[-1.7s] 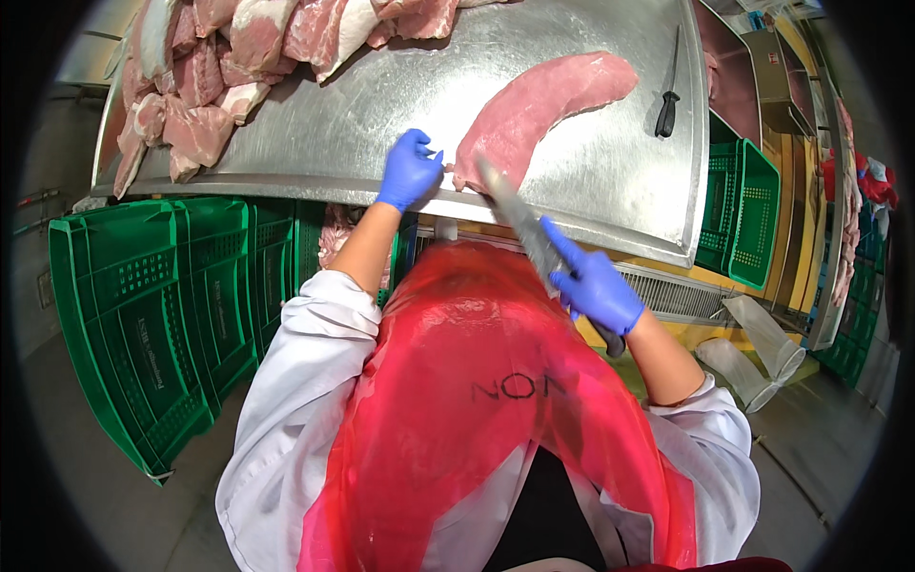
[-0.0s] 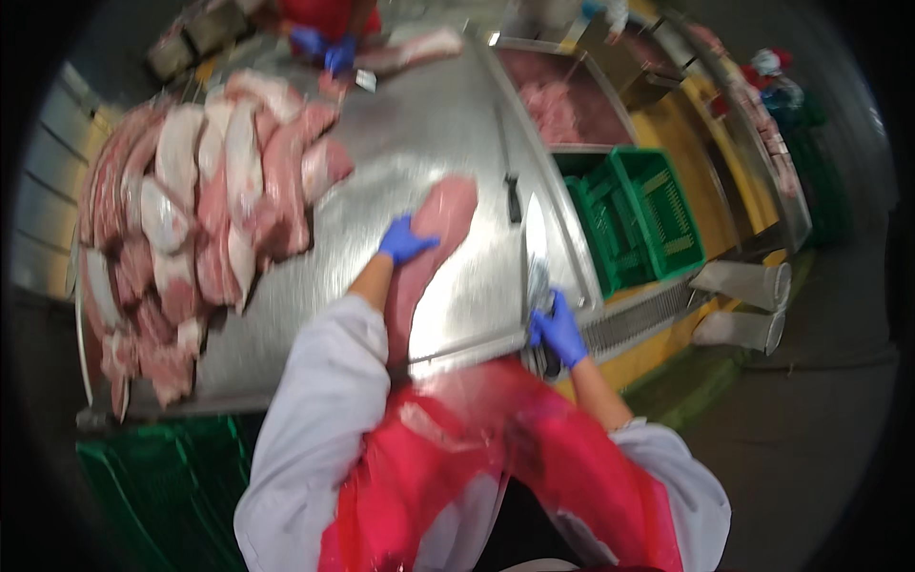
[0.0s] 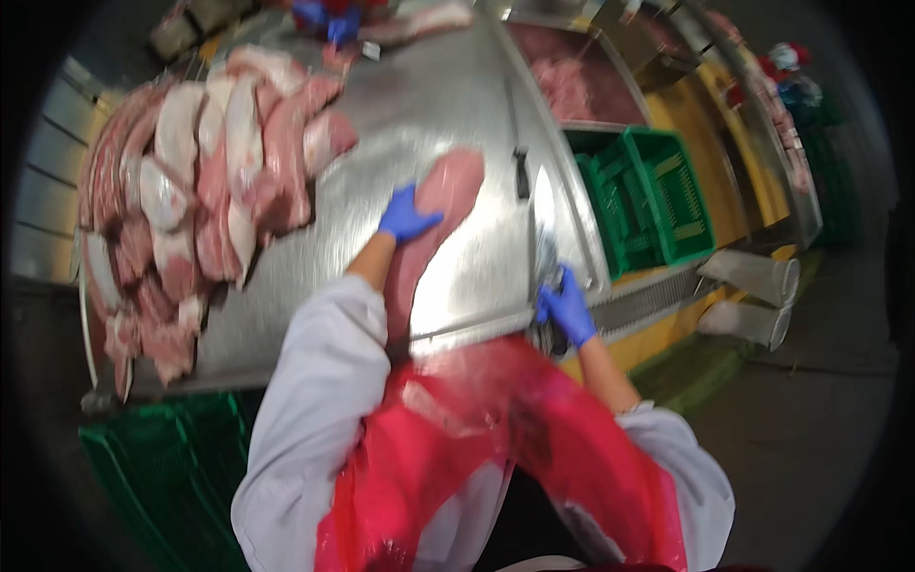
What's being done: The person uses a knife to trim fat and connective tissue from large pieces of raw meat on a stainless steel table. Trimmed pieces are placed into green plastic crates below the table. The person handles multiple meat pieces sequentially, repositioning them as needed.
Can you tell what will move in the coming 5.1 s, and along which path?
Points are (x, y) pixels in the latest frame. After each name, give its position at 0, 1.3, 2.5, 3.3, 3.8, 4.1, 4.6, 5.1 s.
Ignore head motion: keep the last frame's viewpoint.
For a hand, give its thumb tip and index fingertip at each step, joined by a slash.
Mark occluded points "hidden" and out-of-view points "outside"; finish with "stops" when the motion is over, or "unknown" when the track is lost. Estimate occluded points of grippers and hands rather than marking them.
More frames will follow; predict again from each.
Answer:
large black-handled knife: (546, 257) (442, 166) (439, 220) (427, 193) (474, 327) (551, 300) (544, 260) (567, 256)
lean pink pork loin: (432, 226) (424, 204) (409, 202) (402, 220) (376, 193) stops
short thin meat strip: hidden hidden hidden hidden (411, 227) (415, 222) (314, 365) hidden
left hand: (443, 219)/(419, 187) (432, 185)/(402, 154) (411, 169)/(373, 150) (401, 192)/(364, 179) (368, 155)/(338, 147) (441, 247)/(433, 221) (315, 386)/(313, 373) (295, 314)/(268, 303)
right hand: (542, 288)/(554, 265) (444, 180)/(445, 150) (437, 243)/(444, 207) (427, 205)/(431, 175) (493, 357)/(483, 311) (562, 332)/(561, 284) (560, 282)/(551, 239) (581, 282)/(578, 242)

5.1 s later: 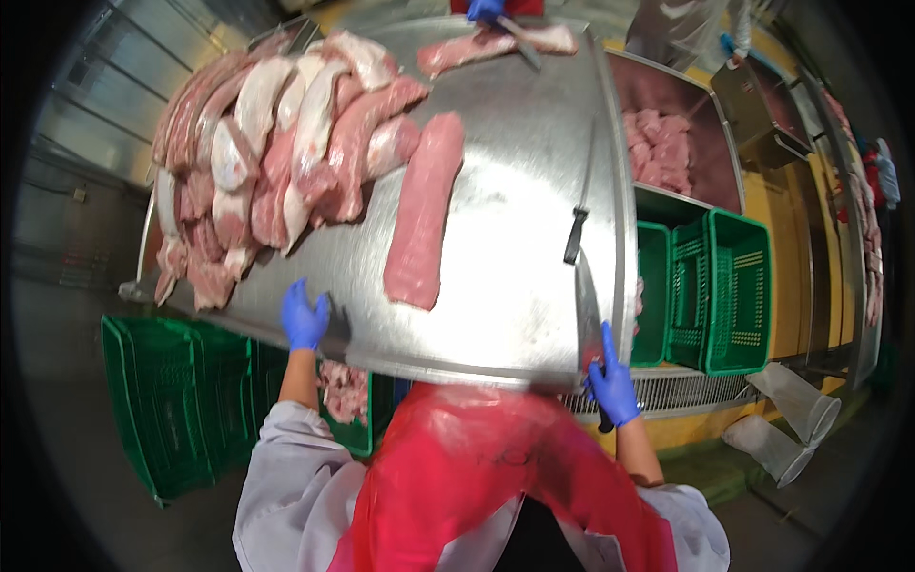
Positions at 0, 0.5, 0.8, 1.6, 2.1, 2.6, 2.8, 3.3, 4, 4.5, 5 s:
large black-handled knife: (590, 336) (643, 390) (606, 335) (487, 296) (498, 329) (604, 351) (618, 382) (647, 366) (632, 351) (609, 326) (592, 363)
lean pink pork loin: (425, 207) (448, 206) (450, 247) (443, 281) (431, 359) (746, 183) (746, 183) (746, 183) hidden hidden hidden
cut half of pork loin: hidden hidden hidden (498, 242) (498, 242) (496, 236) (473, 233) (664, 102) hidden hidden hidden
pork loin with fat and membrane: (352, 139) (352, 139) (352, 139) (352, 139) (352, 139) (352, 139) (352, 139) (352, 139) (352, 139) (364, 123) (380, 154)
left hand: (323, 297)/(302, 280) (464, 204)/(449, 157) (432, 270)/(420, 226) (423, 291)/(410, 274) (411, 367)/(403, 344) (524, 239)/(503, 187) (472, 252)/(455, 239) (644, 147)/(641, 126) (544, 208)/(524, 182) (374, 155)/(340, 129) (372, 146)/(374, 148)
right hand: (595, 367)/(608, 325) (624, 424)/(658, 395) (599, 376)/(617, 342) (508, 326)/(491, 281) (518, 348)/(502, 311) (597, 384)/(619, 344) (610, 411)/(634, 376) (635, 403)/(661, 370) (623, 384)/(645, 349) (607, 369)/(624, 329) (582, 402)/(608, 366)

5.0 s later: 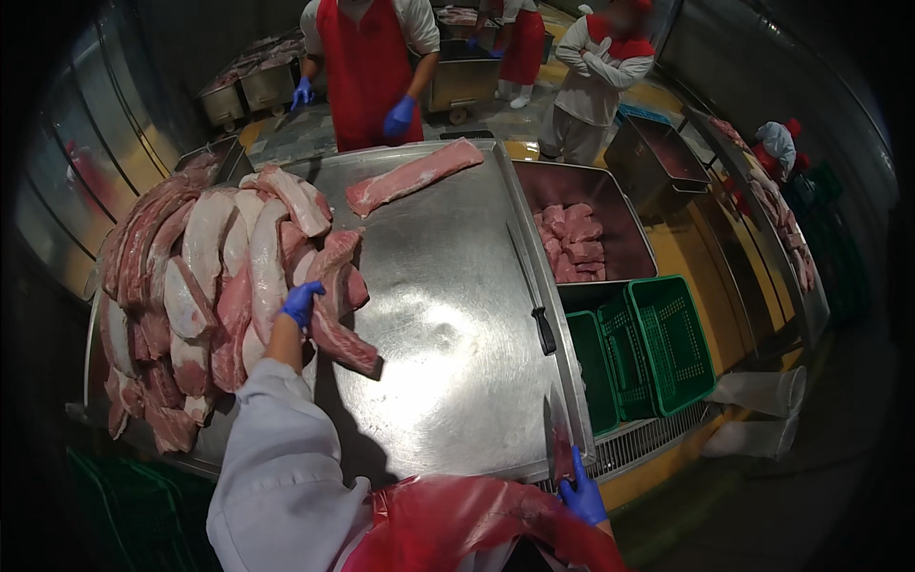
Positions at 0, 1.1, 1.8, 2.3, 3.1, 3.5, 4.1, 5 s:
large black-handled knife: (562, 450) (575, 416) (582, 424) (556, 411) (421, 305) (423, 323) (433, 363) (494, 505)
pork loin with fat and membrane: (327, 297) (390, 354) (391, 387) (408, 379) (401, 377) (402, 379) (406, 387) (403, 369)
left hand: (320, 290)/(321, 291) (400, 357)/(365, 338) (412, 410)/(363, 375) (415, 326)/(375, 308) (405, 338)/(400, 301) (404, 334)/(401, 300) (407, 387)/(404, 349) (427, 363)/(399, 322)
right hand: (563, 483)/(577, 448) (584, 451)/(590, 414) (586, 450)/(594, 412) (563, 440)/(568, 401) (424, 314)/(424, 287) (428, 334)/(426, 309) (434, 374)/(435, 342) (506, 524)/(501, 493)

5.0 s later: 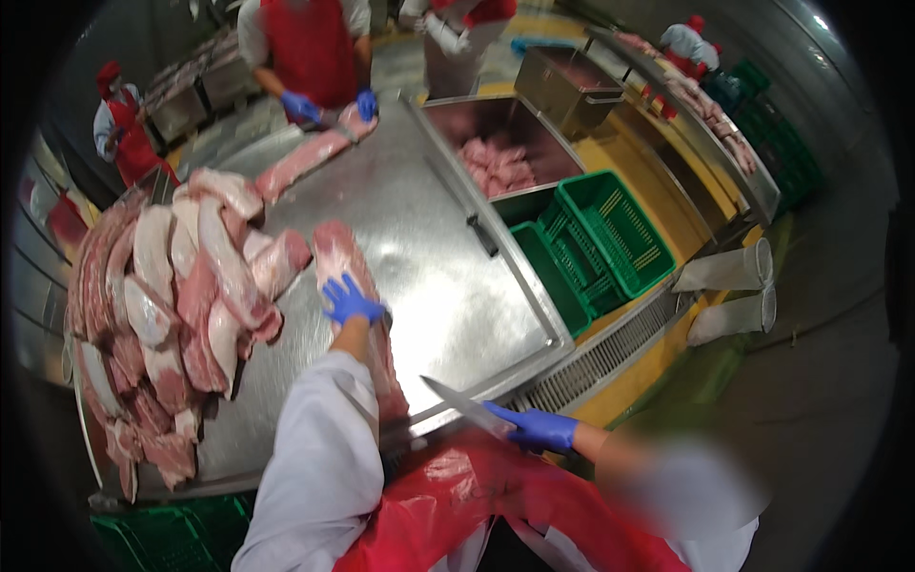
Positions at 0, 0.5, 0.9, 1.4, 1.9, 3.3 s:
large black-handled knife: (489, 419) (580, 357) (578, 316) (556, 286) (517, 283) (452, 352)
pork loin with fat and membrane: (360, 315) (346, 320) (398, 336) (422, 327) (411, 339) (407, 350)
left hand: (381, 302)/(344, 270) (340, 304)/(348, 283) (383, 384)/(354, 364) (456, 288)/(439, 281) (442, 279)/(432, 283) (448, 259)/(443, 260)
right hand: (507, 435)/(491, 404) (587, 391)/(591, 350) (585, 346)/(587, 307) (566, 319)/(568, 281) (525, 313)/(525, 276) (453, 354)/(446, 330)

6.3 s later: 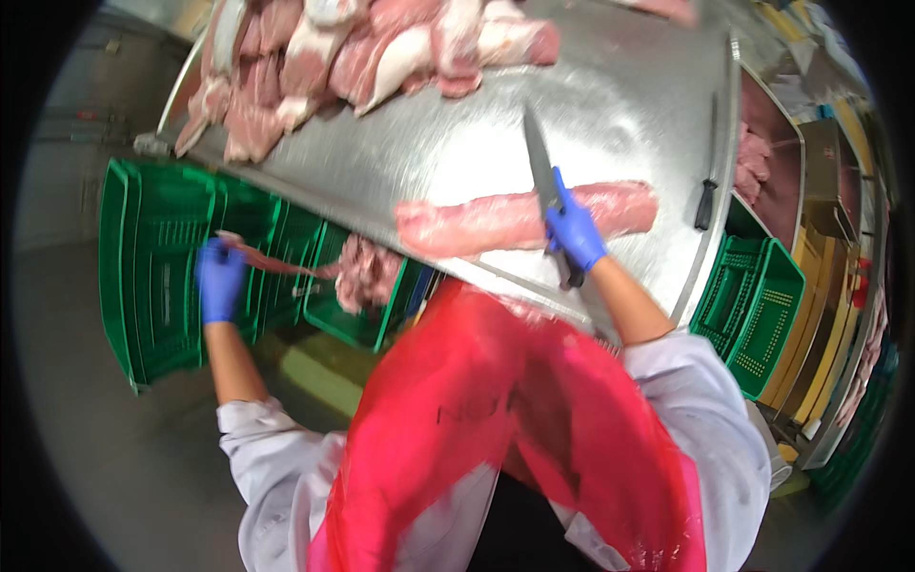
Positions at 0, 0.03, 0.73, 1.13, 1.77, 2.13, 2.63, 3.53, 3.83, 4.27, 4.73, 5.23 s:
large black-handled knife: (548, 193) (547, 185) (582, 137) (501, 184) (495, 203) (473, 248) (513, 283) (451, 243) (454, 213) (425, 217) (605, 137) (630, 186)
pork loin with fat and membrane: (522, 222) (522, 222) (556, 178) (557, 175) (556, 179) (556, 179) (550, 180) (546, 181) (536, 179) (518, 180) (537, 178) (559, 190)
long meat strip: (274, 263) (295, 256) hidden hidden hidden hidden hidden hidden hidden hidden hidden hidden
small meat scrap: hidden hidden hidden hidden hidden hidden hidden (463, 208) (457, 205) (403, 200) (321, 254) hidden
left hand: (236, 245)/(232, 234) (269, 239)/(265, 225) (461, 213)/(456, 208) (465, 207)/(459, 207) (442, 200)/(438, 193) (412, 184)/(411, 178) (483, 207)/(476, 197) (466, 197)/(455, 202) (455, 201)/(447, 204) (403, 199)/(400, 202) (315, 246)/(312, 248) (471, 205)/(485, 174)
right hand: (552, 211)/(559, 172) (551, 211)/(555, 171) (578, 164)/(585, 134) (508, 198)/(513, 157) (494, 222)/(515, 182) (464, 278)/(493, 246) (499, 308)/(538, 271) (446, 260)/(473, 229) (443, 240)/(470, 207) (426, 240)/(439, 198) (603, 157)/(609, 123) (631, 205)/(640, 172)

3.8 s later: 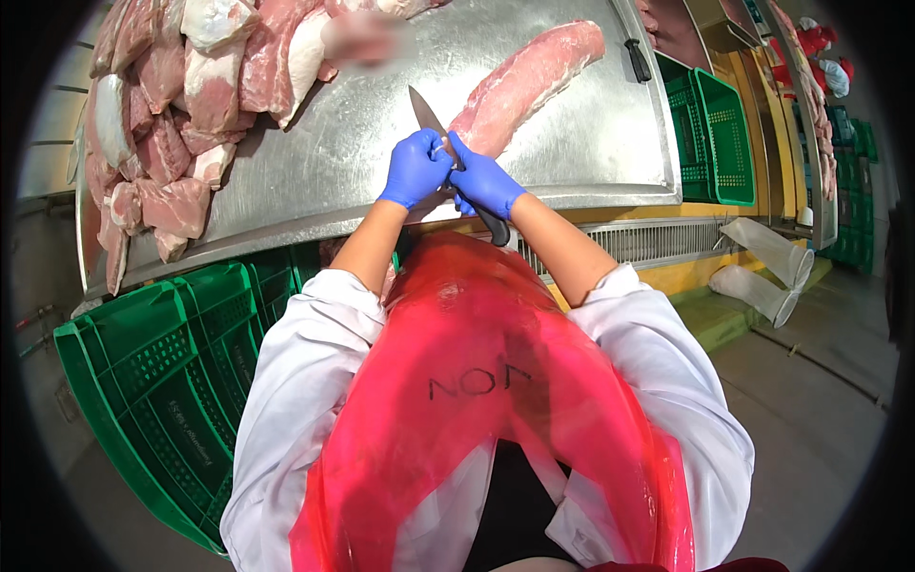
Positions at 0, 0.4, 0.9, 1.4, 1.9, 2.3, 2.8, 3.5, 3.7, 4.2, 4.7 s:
large black-handled knife: (450, 154) (425, 171) (546, 35) (579, 71) (584, 104) (500, 51) (528, 76) (633, 128) (567, 87) (524, 94) (609, 194)
pork loin with fat and membrane: (518, 86) (505, 91) (504, 92) (524, 97) (531, 87) (538, 88) (538, 88) (538, 91) (531, 95) stops
small meat scrap: (446, 149) (402, 160) (317, 286) hidden hidden hidden hidden hidden hidden hidden hidden
left hand: (442, 145)/(434, 153) (400, 159)/(399, 164) (307, 281)/(304, 286) (452, 148)/(452, 111) (508, 120)/(483, 92) (546, 171)/(532, 138) (488, 145)/(476, 122) (519, 88)/(505, 97) (507, 98)/(502, 105) (502, 98)/(501, 105) (488, 93)/(482, 105)
right hand: (457, 183)/(460, 144) (442, 190)/(428, 148) (554, 51)/(541, 23) (587, 85)/(581, 55) (591, 120)/(588, 95) (518, 61)/(493, 31) (549, 94)/(525, 59) (650, 159)/(636, 111) (584, 111)/(571, 67) (553, 115)/(528, 80) (642, 220)/(618, 180)

